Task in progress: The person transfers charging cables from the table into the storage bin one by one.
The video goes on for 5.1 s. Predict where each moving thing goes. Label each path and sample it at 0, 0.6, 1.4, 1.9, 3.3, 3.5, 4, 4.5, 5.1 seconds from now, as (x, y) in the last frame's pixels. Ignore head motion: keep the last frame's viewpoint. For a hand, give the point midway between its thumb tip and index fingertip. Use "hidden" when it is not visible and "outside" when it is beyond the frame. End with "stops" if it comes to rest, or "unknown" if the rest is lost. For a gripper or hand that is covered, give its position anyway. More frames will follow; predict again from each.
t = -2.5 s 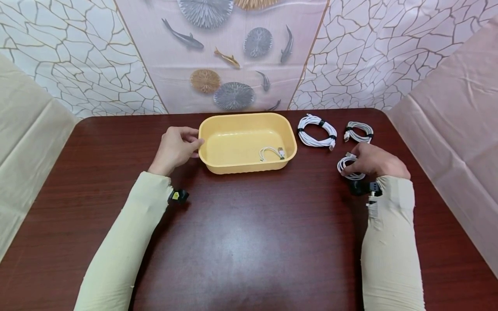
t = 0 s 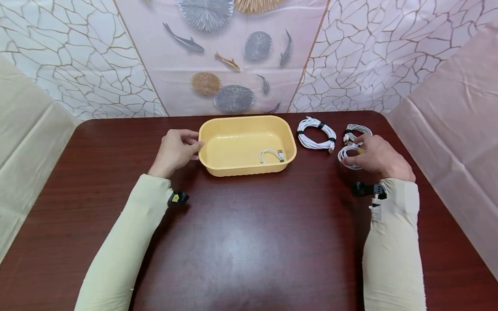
small white coiled cable with yellow tie: (352, 157) (349, 153) (346, 151) (344, 149) (341, 146) (340, 146) (338, 145) (336, 142) (331, 140)
right hand: (350, 154) (348, 149) (345, 147) (342, 149) (337, 142) (337, 142) (336, 141) (334, 139) (329, 136)

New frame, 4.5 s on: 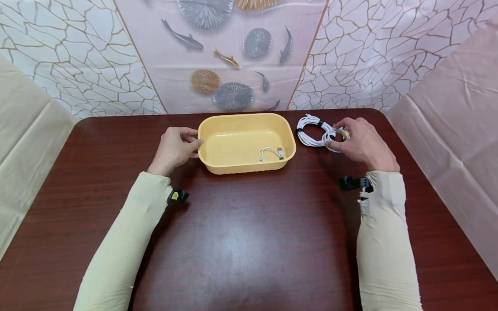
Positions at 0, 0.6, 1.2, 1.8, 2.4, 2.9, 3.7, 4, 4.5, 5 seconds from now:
small white coiled cable with yellow tie: (335, 140) (330, 138) (324, 136) (320, 133) (315, 130) (313, 128) (306, 126) (304, 124) (300, 124) (293, 125)
right hand: (334, 137) (329, 134) (323, 131) (319, 130) (313, 129) (312, 127) (305, 125) (302, 124) (298, 124) (292, 124)

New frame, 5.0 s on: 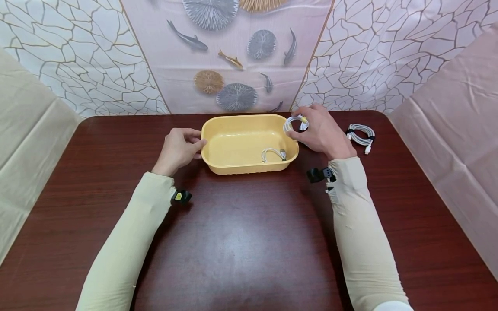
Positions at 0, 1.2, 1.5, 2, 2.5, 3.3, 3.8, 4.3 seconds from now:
small white coiled cable with yellow tie: (296, 126) (285, 126) (282, 125) (277, 125) (274, 127) (270, 130) (269, 131) (267, 133)
right hand: (295, 125) (285, 126) (282, 126) (277, 126) (274, 128) (270, 131) (269, 133) (267, 135)

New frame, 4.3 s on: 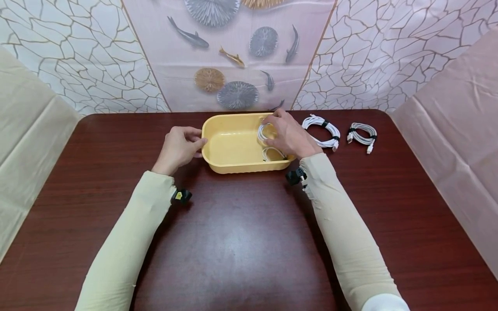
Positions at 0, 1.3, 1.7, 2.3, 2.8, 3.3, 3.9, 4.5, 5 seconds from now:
right hand: (268, 134) (267, 138) (268, 140) (269, 143) (269, 141) (270, 140) (271, 140) (276, 138) (281, 134)

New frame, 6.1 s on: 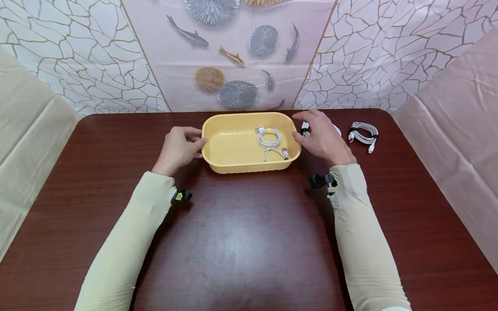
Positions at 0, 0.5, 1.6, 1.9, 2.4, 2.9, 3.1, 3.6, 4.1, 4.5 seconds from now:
right hand: (298, 126) (300, 124) (305, 125) (307, 127) (308, 129) (309, 131) (309, 132) (312, 134) stops

